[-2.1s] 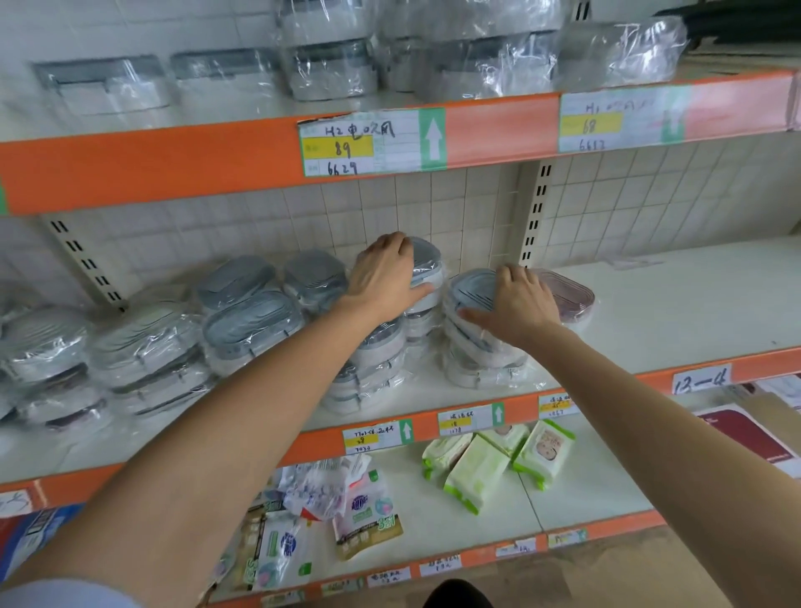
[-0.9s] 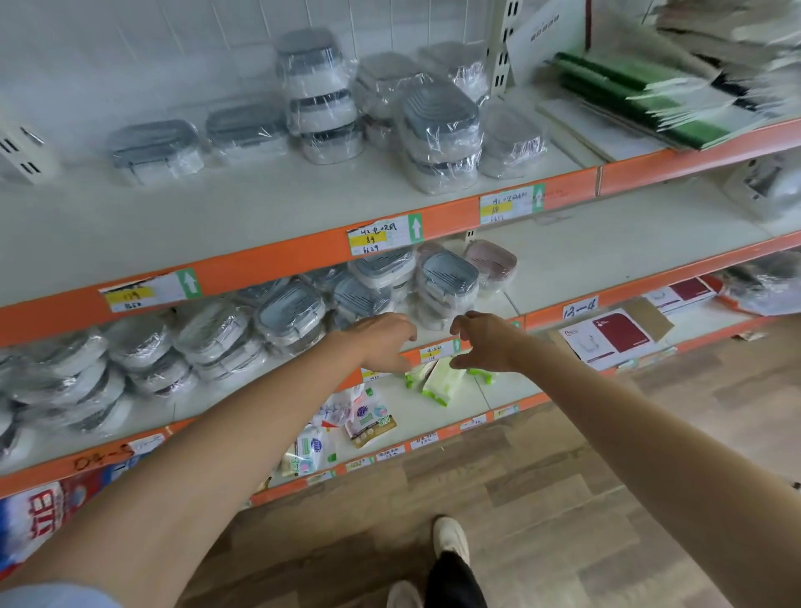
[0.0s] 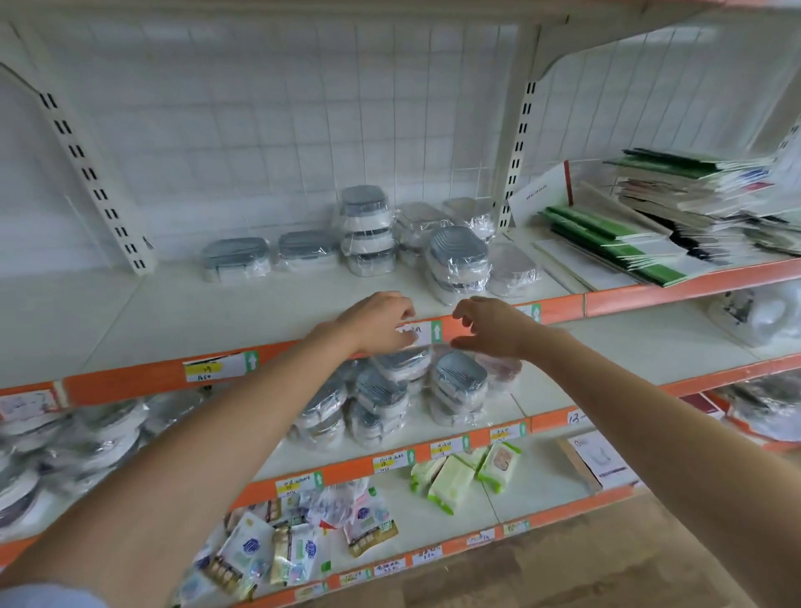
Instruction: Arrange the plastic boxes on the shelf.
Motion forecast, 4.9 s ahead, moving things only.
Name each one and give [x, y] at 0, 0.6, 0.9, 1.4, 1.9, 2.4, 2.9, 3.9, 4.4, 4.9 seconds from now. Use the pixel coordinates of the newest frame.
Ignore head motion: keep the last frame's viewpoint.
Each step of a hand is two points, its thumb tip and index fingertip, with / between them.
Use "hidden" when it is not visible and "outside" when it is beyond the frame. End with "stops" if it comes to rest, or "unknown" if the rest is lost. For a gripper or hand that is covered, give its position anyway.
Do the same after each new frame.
wrapped box with blue-grey lid: [457, 255] [457, 255] [457, 255] [456, 251] [448, 249] [476, 290] [500, 396] [553, 407] [530, 397] [517, 383]
wrapped box with beige lid: [511, 270] [511, 270] [511, 270] [505, 265] [506, 259] [539, 293] [580, 384] [594, 401] [568, 388] [547, 374]
left hand: [415, 334]/[410, 315] [461, 244]/[436, 247] [491, 231]/[439, 232] [486, 256]/[442, 249] [476, 263]/[419, 226] [504, 321]/[444, 274] [518, 441]/[471, 365] [568, 434]/[528, 394] [539, 413]/[518, 396] [523, 402]/[506, 378]
right hand: [449, 342]/[452, 314] [502, 269]/[504, 248] [513, 269]/[527, 246] [482, 259]/[527, 249] [491, 268]/[534, 245] [527, 318]/[571, 281] [569, 411]/[608, 373] [592, 422]/[613, 393] [565, 407]/[584, 381] [543, 393]/[560, 368]

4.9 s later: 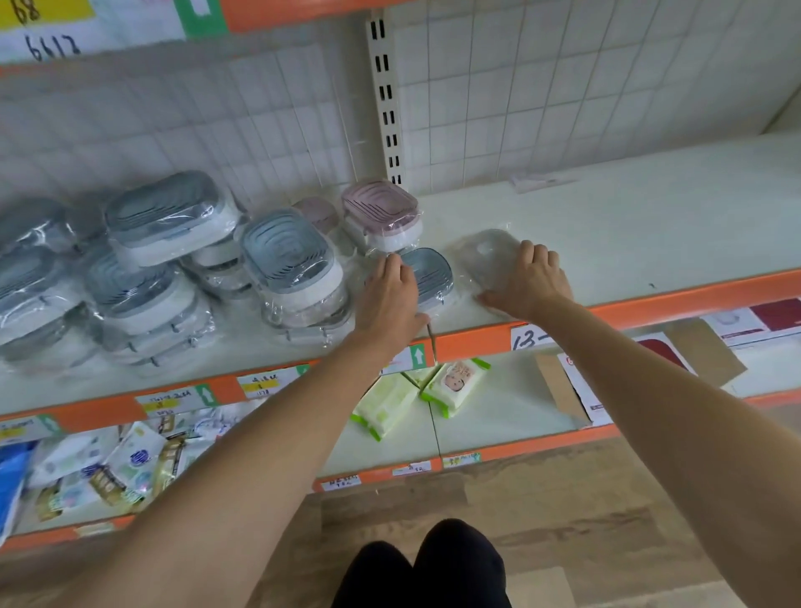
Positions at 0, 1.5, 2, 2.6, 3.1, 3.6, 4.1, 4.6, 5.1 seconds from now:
wrapped box with blue-grey lid: [423, 277] [407, 284] stops
left hand: [430, 311]/[405, 267] outside unknown
right hand: [475, 295]/[521, 249] [8, 527]/[72, 418] unknown

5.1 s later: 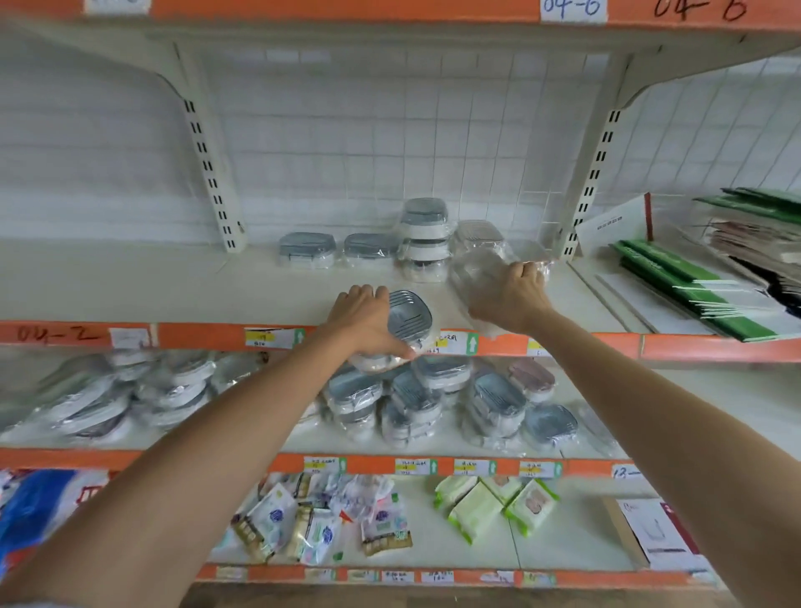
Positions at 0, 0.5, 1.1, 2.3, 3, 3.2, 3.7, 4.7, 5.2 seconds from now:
wrapped box with blue-grey lid: [400, 323] [276, 389] [203, 478] [222, 450] [239, 431] [243, 428] [241, 429] [230, 427] [230, 427]
wrapped box with beige lid: [482, 283] [369, 358] [303, 444] [282, 453] [294, 432] [293, 430] [295, 431] [304, 436] [304, 436]
left hand: [417, 352]/[383, 300] [292, 423]/[257, 351] [217, 512]/[175, 460] [220, 479]/[216, 430] [238, 456]/[234, 413] [239, 451]/[235, 416] [226, 447]/[230, 423] [194, 472]/[176, 466] [259, 408]/[240, 406]
right hand: [462, 301]/[498, 258] [355, 382]/[396, 340] [280, 471]/[329, 416] [263, 476]/[303, 442] [277, 454]/[312, 416] [283, 451]/[307, 410] [300, 450]/[308, 414] [268, 485]/[286, 454] [312, 443]/[330, 410]

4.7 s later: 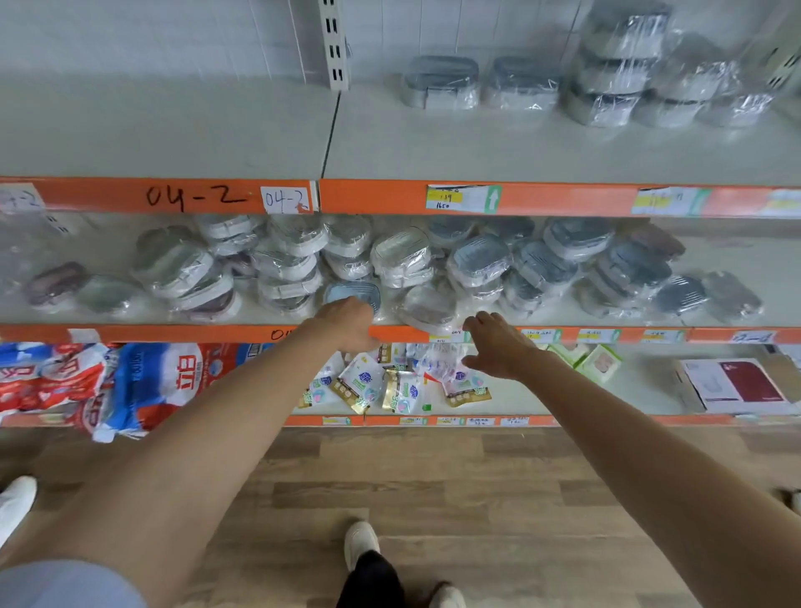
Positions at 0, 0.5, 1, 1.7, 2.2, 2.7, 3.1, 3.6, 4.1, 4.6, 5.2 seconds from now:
wrapped box with grey clip lid: [441, 83] [441, 83] [441, 83] [441, 83] [449, 83] [437, 101] [439, 121] [495, 187] [569, 281] [630, 319] [638, 294]
wrapped box with blue-grey lid: [522, 84] [522, 84] [522, 84] [522, 84] [511, 78] [509, 97] [522, 124] [599, 198] [656, 306] [721, 334] [715, 316]
left hand: [379, 342]/[358, 337] [492, 277]/[462, 275] [516, 129]/[495, 113] [463, 87]/[438, 59] [462, 99]/[437, 39] [464, 116]/[420, 79] [470, 136]/[416, 98] [528, 220]/[461, 157] [594, 319]/[542, 249] [656, 348]/[607, 292] [665, 318]/[612, 276]
right hand: [461, 354]/[465, 324] [564, 314]/[567, 278] [599, 162]/[607, 126] [514, 94]/[526, 55] [506, 97]/[530, 52] [495, 115]/[528, 70] [517, 150]/[544, 99] [587, 238]/[635, 170] [649, 343]/[688, 286] [714, 362]/[749, 318] [702, 339]/[736, 314]

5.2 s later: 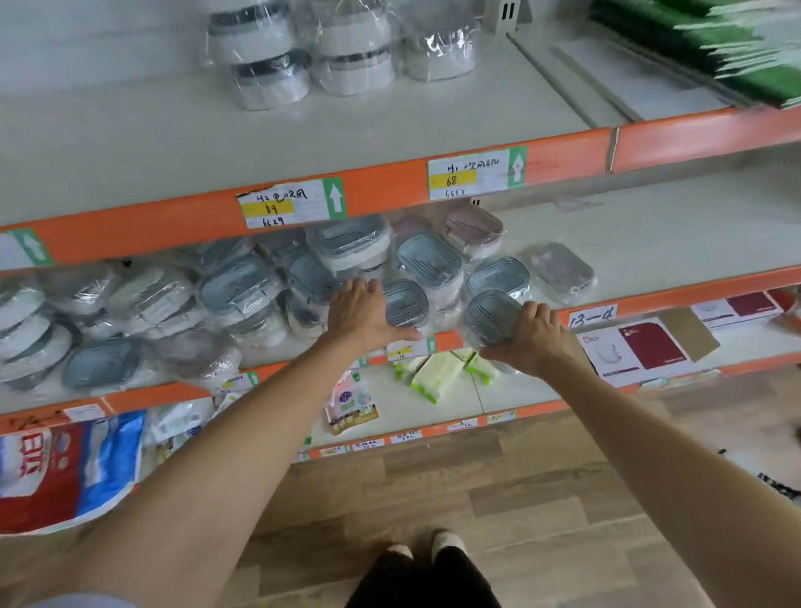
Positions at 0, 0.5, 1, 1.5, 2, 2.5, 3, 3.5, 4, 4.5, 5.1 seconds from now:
wrapped box with grey clip lid: [400, 307] [430, 252] [440, 238] [446, 243] [431, 247] stops
wrapped box with blue-grey lid: [493, 318] [519, 280] [501, 268] [491, 271] [498, 280] stops
wrapped box with beige lid: [350, 23] [350, 23] [350, 23] [350, 23] [350, 23] [350, 23] [350, 23] [350, 23] [350, 23] outside outside
left hand: [423, 336]/[372, 290] [449, 271]/[405, 232] [462, 253]/[424, 215] [467, 260]/[442, 211] [475, 319]/[479, 275] [465, 345]/[463, 306] [359, 287]/[355, 270] [243, 128]/[232, 103] outside outside outside
right hand: [478, 351]/[523, 310] [499, 307]/[550, 274] [491, 287]/[530, 256] [481, 292]/[510, 250] [499, 311]/[513, 283] [500, 325]/[512, 283] [440, 278]/[441, 227] [342, 118]/[341, 62] outside outside [292, 9]/outside

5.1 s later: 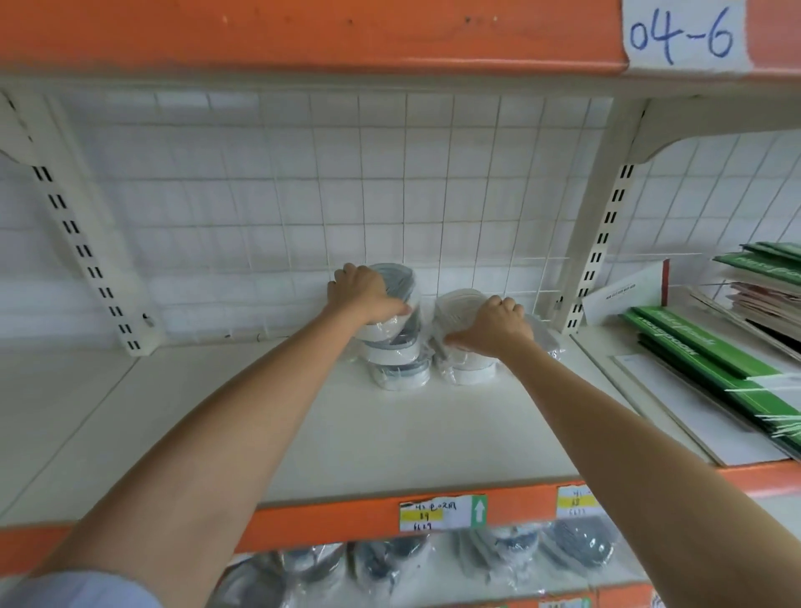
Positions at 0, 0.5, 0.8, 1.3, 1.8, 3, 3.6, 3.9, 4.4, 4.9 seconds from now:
wrapped box with blue-grey lid: [387, 298] [391, 376] [346, 510] outside outside [230, 506] [215, 523] [208, 529] [208, 529] hidden
wrapped box with beige lid: [462, 321] [473, 377] [448, 489] outside outside [304, 506] [291, 529] [298, 526] stops
left hand: [410, 308]/[364, 276] [416, 410]/[357, 353] [381, 546]/[308, 468] outside/[191, 600] outside [250, 515]/[216, 489] [245, 528]/[250, 500] [224, 587]/[230, 561] outside outside
right hand: [441, 339]/[495, 303] [456, 418]/[517, 354] [435, 546]/[487, 456] outside/[399, 574] outside [287, 520]/[337, 473] [269, 548]/[282, 504] [251, 600]/[251, 554] outside outside

